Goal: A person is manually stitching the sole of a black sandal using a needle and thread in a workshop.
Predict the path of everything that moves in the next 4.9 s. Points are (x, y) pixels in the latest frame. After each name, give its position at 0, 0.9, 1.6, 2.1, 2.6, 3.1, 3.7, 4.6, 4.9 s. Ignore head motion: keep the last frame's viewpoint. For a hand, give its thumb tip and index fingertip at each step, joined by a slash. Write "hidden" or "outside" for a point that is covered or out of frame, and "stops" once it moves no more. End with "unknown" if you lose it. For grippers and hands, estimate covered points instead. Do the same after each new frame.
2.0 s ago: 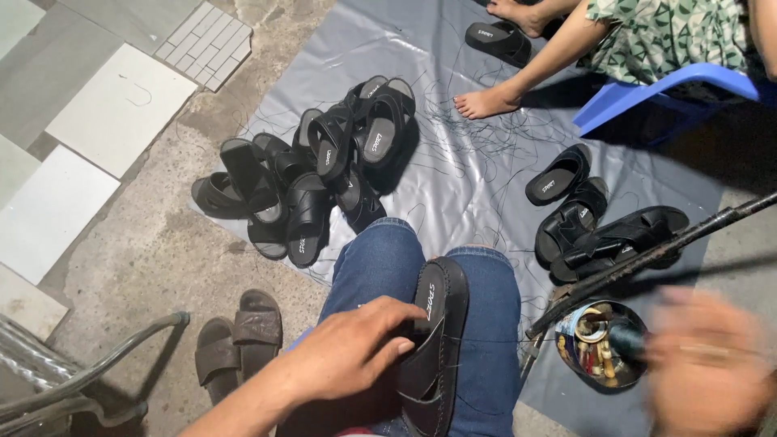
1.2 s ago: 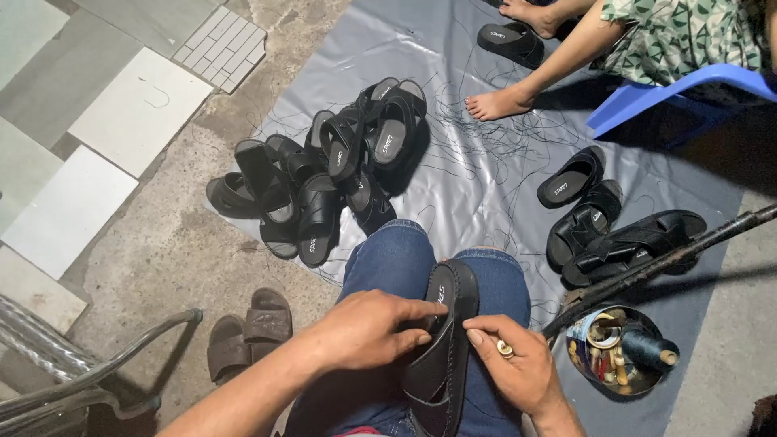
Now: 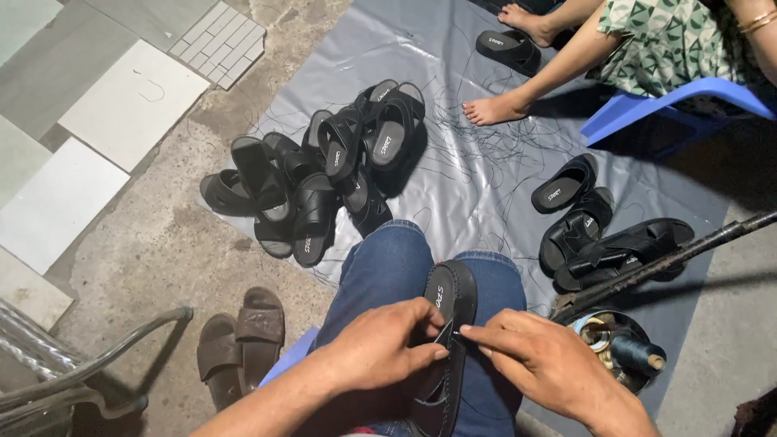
wooden-handled stitching awl: (481, 342) (474, 345) (465, 341) (461, 337) (464, 334) (535, 329) (509, 356) (678, 338) (509, 349)
left hand: (443, 354)/(439, 329) (452, 353)/(445, 353) (457, 353)/(455, 347) (405, 343)/(407, 340) (427, 322)/(435, 310) (424, 330)/(470, 314) (463, 343)/(467, 338) (418, 357)/(448, 324) (406, 345)/(416, 342)
right hand: (491, 352)/(459, 332) (476, 364)/(461, 330) (476, 353)/(459, 330) (479, 353)/(460, 329) (473, 353)/(460, 331) (543, 357)/(507, 318) (482, 355)/(475, 351) (666, 327)/(668, 293) (484, 340)/(484, 335)

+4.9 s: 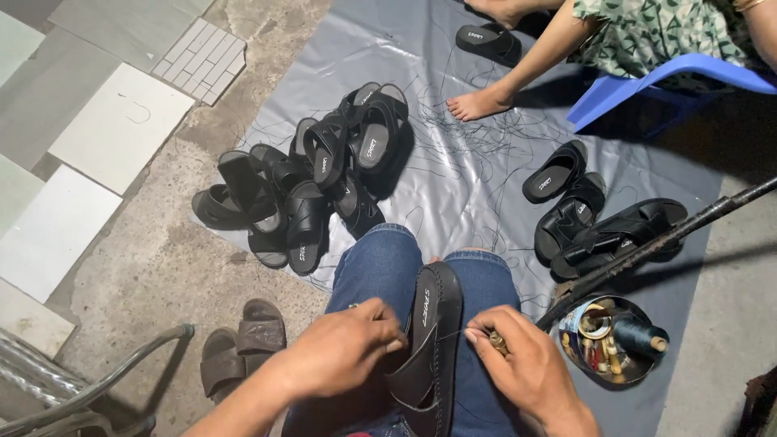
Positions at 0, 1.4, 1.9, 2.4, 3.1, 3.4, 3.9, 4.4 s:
wooden-handled stitching awl: (497, 342) (457, 341) (456, 337) (453, 338) (451, 333) (450, 332) (508, 319) (494, 334)
left hand: (392, 346)/(404, 342) (425, 355)/(430, 314) (433, 352)/(424, 347) (440, 352)/(435, 350) (418, 336)/(427, 328) (417, 340)/(431, 318) (462, 353)/(465, 311) (457, 333)/(461, 325)
right hand: (472, 335)/(472, 330) (477, 354)/(445, 331) (477, 349)/(444, 328) (450, 353)/(446, 329) (454, 349)/(444, 328) (452, 349)/(445, 326) (531, 348)/(495, 306) (512, 365)/(485, 315)

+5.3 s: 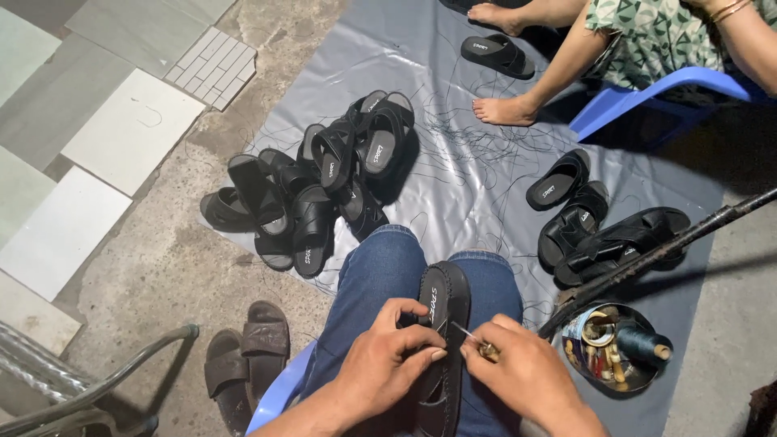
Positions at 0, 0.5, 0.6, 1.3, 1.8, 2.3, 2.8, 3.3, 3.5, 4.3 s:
black cross-strap sandal: (439, 347) (435, 345) (434, 348) (439, 366) (429, 342) stops
wooden-handled stitching awl: (484, 348) (642, 339) (514, 332) (496, 345) (536, 326) (500, 341) (463, 327) (468, 331) (464, 330) (460, 332)
left hand: (437, 356)/(441, 350) (405, 338)/(423, 312) (405, 339)/(420, 317) (425, 361)/(441, 326) (381, 320)/(398, 315) (425, 346)/(428, 313) (434, 341)/(430, 337) (446, 344)/(445, 341) (447, 345)/(445, 341) (413, 348)/(417, 345)
right hand: (465, 351)/(471, 353) (625, 321)/(622, 300) (508, 339)/(504, 314) (468, 339)/(462, 331) (506, 322)/(500, 318) (511, 349)/(486, 323) (487, 339)/(452, 319) (474, 351)/(459, 320) (479, 345)/(456, 322) (466, 350)/(453, 328)

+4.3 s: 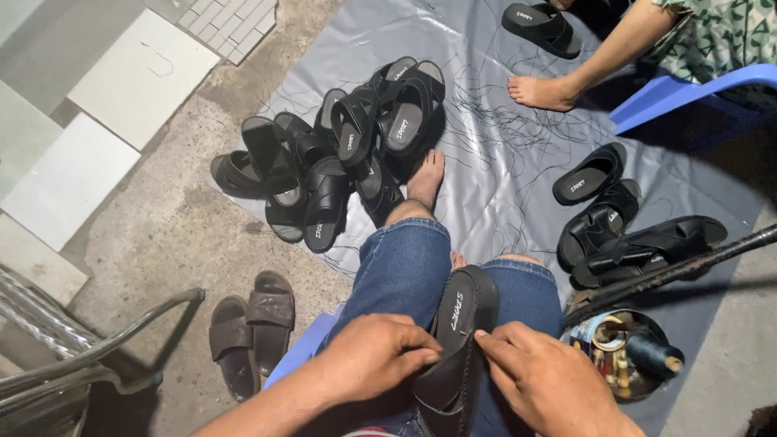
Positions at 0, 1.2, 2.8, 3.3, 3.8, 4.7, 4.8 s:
wooden-handled stitching awl: (482, 341) (546, 346) (521, 376) (700, 390) (526, 348) (549, 340) (523, 351)
left hand: (432, 356)/(436, 351) (467, 349)/(488, 325) (463, 376)/(470, 365) (435, 353)/(456, 325) (417, 335)/(441, 350) (357, 270)/(346, 289) (381, 294)/(378, 270)
right hand: (487, 362)/(475, 336) (567, 375)/(527, 329) (496, 374)/(498, 381) (712, 374)/(701, 342) (504, 340)/(500, 330) (536, 355)/(521, 316) (528, 365)/(503, 325)

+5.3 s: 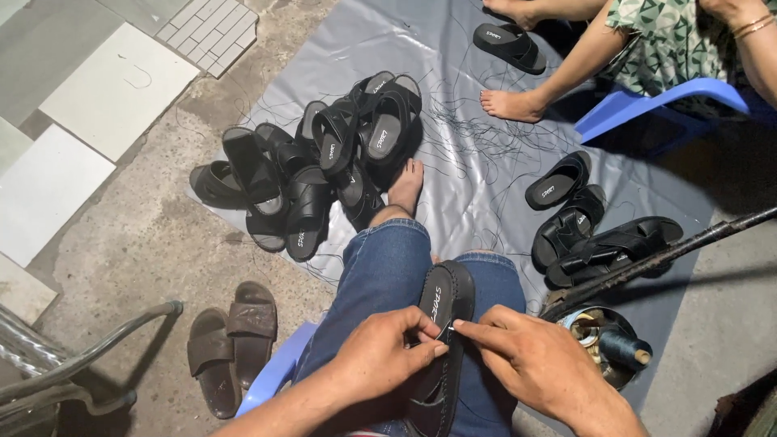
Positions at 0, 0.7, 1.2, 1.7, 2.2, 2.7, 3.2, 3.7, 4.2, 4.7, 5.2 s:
black cross-strap sandal: (441, 347) (440, 346) (438, 348) (443, 347) (445, 348) (446, 350) (446, 354) (451, 349) (460, 345) (437, 347) (437, 351)
wooden-handled stitching awl: (466, 333) (465, 337) (459, 335) (456, 333) (516, 329) (507, 336) (476, 343) (704, 340) (497, 333) (498, 336) (516, 381)
left hand: (443, 349)/(435, 339) (450, 350)/(451, 343) (393, 342)/(395, 341) (430, 328)/(429, 309) (450, 340)/(469, 314) (462, 326)/(466, 325) (446, 359)/(450, 348) (435, 344)/(450, 337) (408, 306)/(422, 324) (414, 325)/(452, 312) (330, 266)/(334, 280)
right hand: (486, 349)/(456, 325) (464, 352)/(459, 326) (460, 350)/(454, 330) (464, 351)/(458, 330) (532, 354)/(500, 311) (480, 334)/(472, 324) (469, 349)/(475, 331) (738, 300)/(734, 283) (476, 325)/(472, 318) (471, 321)/(466, 310) (497, 380)/(484, 358)

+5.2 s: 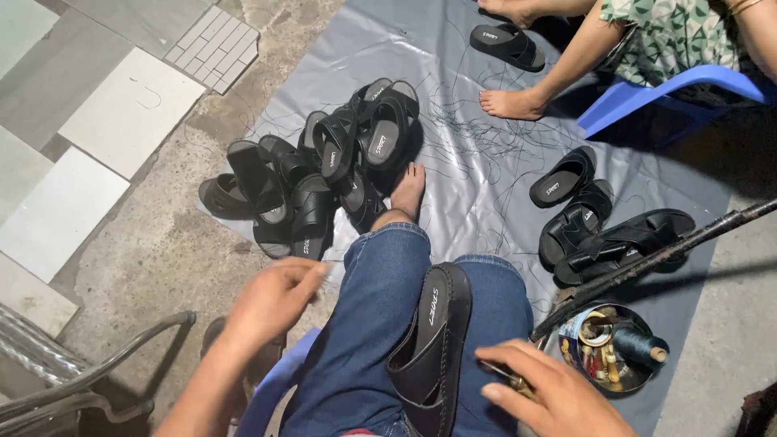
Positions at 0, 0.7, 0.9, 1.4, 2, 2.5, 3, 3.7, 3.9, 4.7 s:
black cross-strap sandal: (433, 350) (437, 346) (438, 346) (437, 343) (433, 333) (427, 334) (430, 339) (426, 345) (431, 346) (433, 350)
wooden-handled stitching awl: (512, 378) (466, 327) (464, 325) (463, 326) (455, 325) (446, 322) (453, 326) (505, 329) (496, 329) (476, 347)
left hand: (325, 269)/(331, 282) (440, 340)/(435, 332) (442, 337)/(439, 333) (445, 334)/(443, 335) (433, 334)/(434, 330) (417, 319)/(428, 320) (407, 331)/(450, 298) (412, 325)/(454, 310) (441, 340)/(458, 310) (430, 357)/(435, 338)
right hand: (493, 377)/(481, 356) (488, 338)/(454, 317) (484, 344)/(456, 318) (471, 346)/(456, 318) (461, 338)/(449, 314) (450, 341)/(440, 317) (454, 345)/(446, 320) (521, 357)/(487, 314) (513, 357)/(478, 315) (470, 350)/(464, 339)

